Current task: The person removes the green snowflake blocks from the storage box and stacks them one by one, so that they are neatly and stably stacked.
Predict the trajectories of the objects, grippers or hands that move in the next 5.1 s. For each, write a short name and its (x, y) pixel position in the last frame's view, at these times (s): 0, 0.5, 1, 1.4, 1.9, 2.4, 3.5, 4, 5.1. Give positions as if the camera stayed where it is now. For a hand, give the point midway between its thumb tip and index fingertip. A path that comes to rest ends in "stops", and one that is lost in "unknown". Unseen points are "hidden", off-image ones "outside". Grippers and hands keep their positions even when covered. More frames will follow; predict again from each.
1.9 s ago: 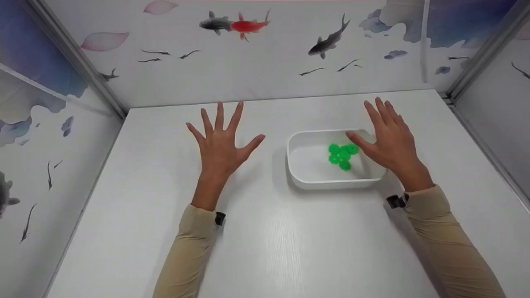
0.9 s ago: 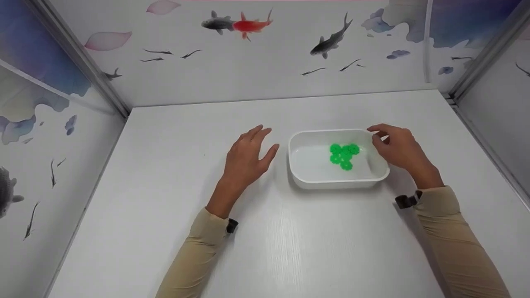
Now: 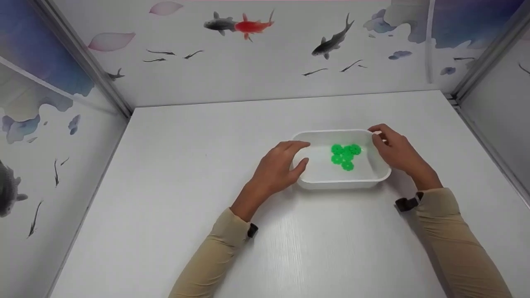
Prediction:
green snowflake block: (337, 149) (337, 149) (337, 149) (337, 149) (337, 149) (339, 152) (337, 155) (335, 155) (325, 152)
left hand: (311, 153) (324, 153) (334, 152) (340, 153) (342, 154) (344, 156) (338, 159) (335, 160) (332, 153)

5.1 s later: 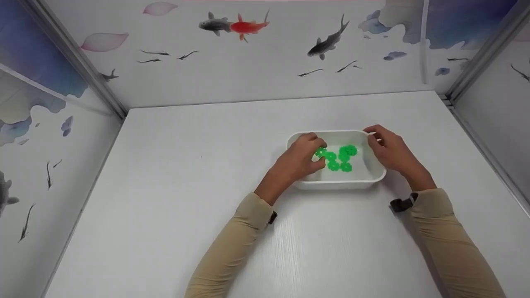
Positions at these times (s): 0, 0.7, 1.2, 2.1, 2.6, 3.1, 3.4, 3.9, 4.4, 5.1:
green snowflake block: (320, 153) (302, 152) (280, 147) (271, 163) stops
left hand: (327, 154) (309, 154) (287, 149) (280, 165) (280, 166) (281, 166) (281, 166) (283, 165) (285, 153) (308, 152)

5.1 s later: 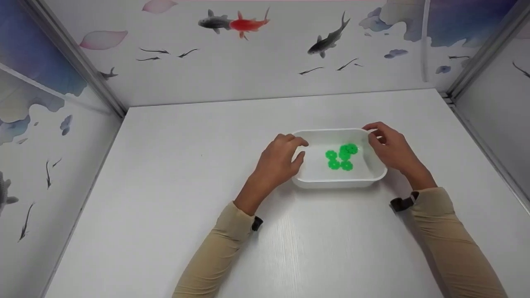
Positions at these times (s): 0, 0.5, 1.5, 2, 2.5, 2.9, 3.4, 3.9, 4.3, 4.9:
left hand: (309, 150) (325, 154) (339, 163) (339, 166) (337, 169) (341, 169) (342, 168) (339, 168) (339, 167) (341, 164)

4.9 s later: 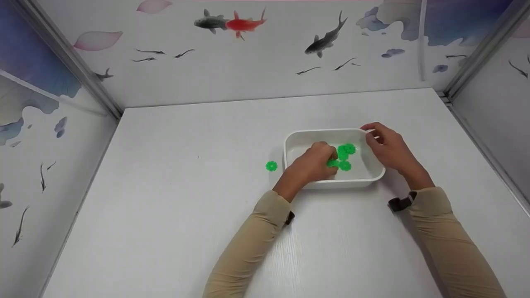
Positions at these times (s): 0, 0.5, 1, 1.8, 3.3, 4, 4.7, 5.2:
green snowflake block: (333, 164) (331, 159) (329, 157) (313, 157) (279, 152) (271, 163) stops
left hand: (339, 164) (340, 161) (337, 158) (321, 160) (287, 155) (280, 164) stops

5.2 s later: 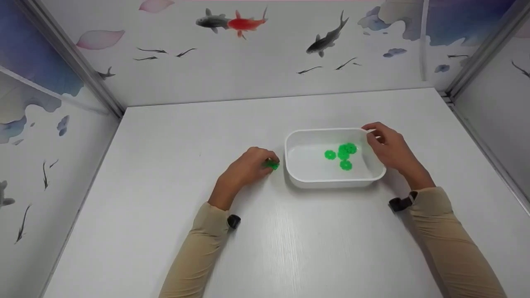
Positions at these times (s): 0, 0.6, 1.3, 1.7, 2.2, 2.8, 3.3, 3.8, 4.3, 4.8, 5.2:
left hand: (280, 168) (279, 167) (279, 167) (279, 167) (280, 154) (295, 146) (310, 150) (327, 154) (333, 154) (335, 155) (336, 157)

